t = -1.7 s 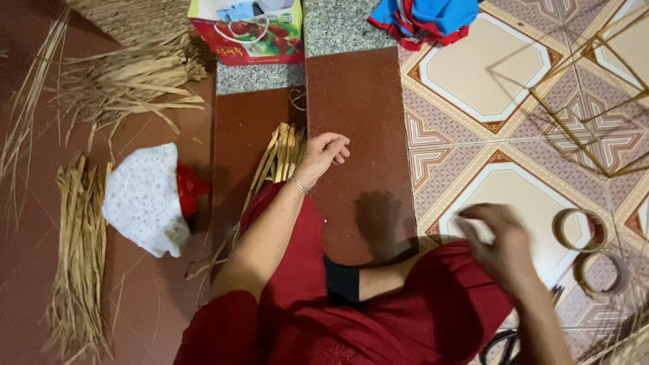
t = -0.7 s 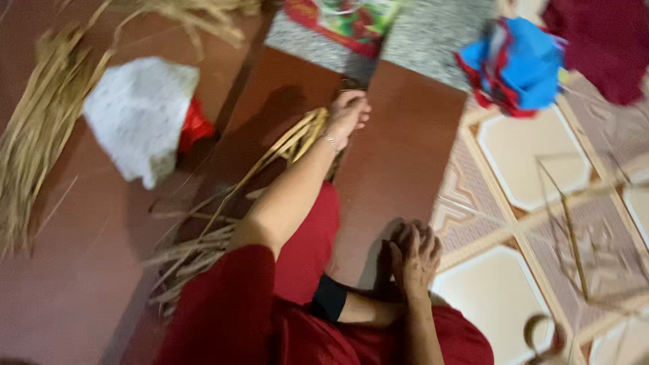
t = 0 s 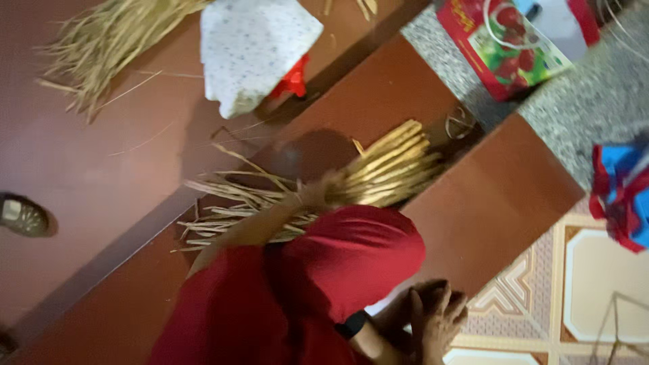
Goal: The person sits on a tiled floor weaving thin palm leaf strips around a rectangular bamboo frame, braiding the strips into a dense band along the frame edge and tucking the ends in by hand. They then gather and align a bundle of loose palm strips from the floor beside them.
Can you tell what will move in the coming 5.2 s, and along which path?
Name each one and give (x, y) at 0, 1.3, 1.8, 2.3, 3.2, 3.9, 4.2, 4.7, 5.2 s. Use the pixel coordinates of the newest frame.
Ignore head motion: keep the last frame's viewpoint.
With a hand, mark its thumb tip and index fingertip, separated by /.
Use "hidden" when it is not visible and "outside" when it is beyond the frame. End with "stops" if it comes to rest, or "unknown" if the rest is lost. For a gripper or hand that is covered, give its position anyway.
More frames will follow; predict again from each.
yellow rectangular bamboo frame: (623, 333) (623, 333) (623, 333) (623, 333) outside (529, 343) (525, 338) outside outside
bundle of wide dried palm strips: (330, 188) (310, 189) (356, 193) stops
left hand: (346, 212)/(345, 167) (293, 190)/(283, 174) (303, 221)/(297, 207) (333, 216)/(326, 204) (430, 291)/(441, 274) (415, 269)/(425, 249) (415, 264)/(426, 244) (448, 288)/(460, 268) outside
right hand: (412, 294)/(449, 282) (412, 307)/(454, 301) (480, 362)/outside outside (415, 339)/(436, 325) outside outside outside outside

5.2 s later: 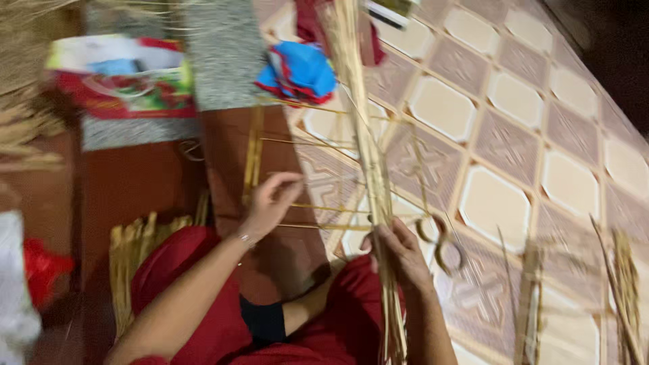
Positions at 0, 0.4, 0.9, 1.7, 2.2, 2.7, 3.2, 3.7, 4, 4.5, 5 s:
large bundle of thin pale strips: (373, 172) (228, 128) (245, 153) (214, 156) (225, 154) (236, 146) (252, 143) (342, 115) (354, 130) (357, 137) (384, 130)
small bundle of thin pale strips: hidden hidden (172, 179) (210, 180) (214, 173) (212, 159) (186, 160) (31, 185) (89, 125) (146, 66) (216, 94)
left hand: (298, 188)/(300, 180) (245, 143)/(237, 136) (167, 153)/(162, 148) (226, 164)/(210, 148) (232, 165)/(219, 152) (229, 168)/(224, 155) (198, 156)/(207, 158) outside unknown
right hand: (383, 226)/(374, 229) (271, 172)/(265, 173) (271, 180)/(256, 184) (238, 209)/(236, 188) (245, 202)/(241, 189) (257, 191)/(249, 189) (260, 169)/(257, 165) (350, 114)/(335, 115) (365, 137)/(349, 142) (368, 163)/(352, 167) (382, 191)/(364, 193)

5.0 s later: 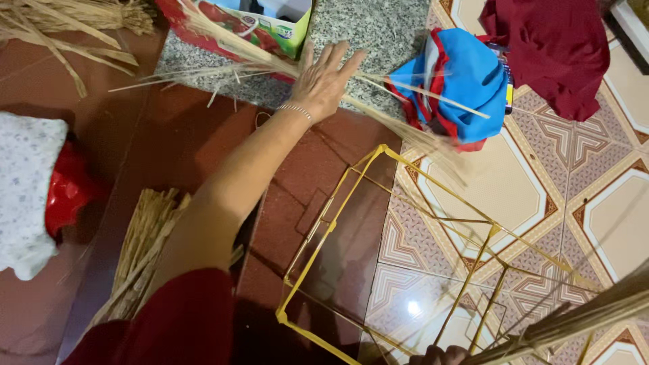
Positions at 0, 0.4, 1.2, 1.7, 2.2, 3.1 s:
large bundle of thin pale strips: (563, 326) (494, 299) (36, 255) (92, 292) (257, 270) (64, 272)
small bundle of thin pale strips: (319, 86) (311, 124) stops
left hand: (335, 85)/(366, 49) (257, 187)/(257, 181) (6, 326)/(12, 292) (93, 344)/(80, 312) (208, 339)/(202, 308) (106, 296)/(118, 292)
right hand: (480, 363)/(451, 354) (461, 330)/(431, 300) (111, 307)/(107, 280) (119, 341)/(120, 326) (183, 328)/(182, 302) (223, 288)/(221, 289)

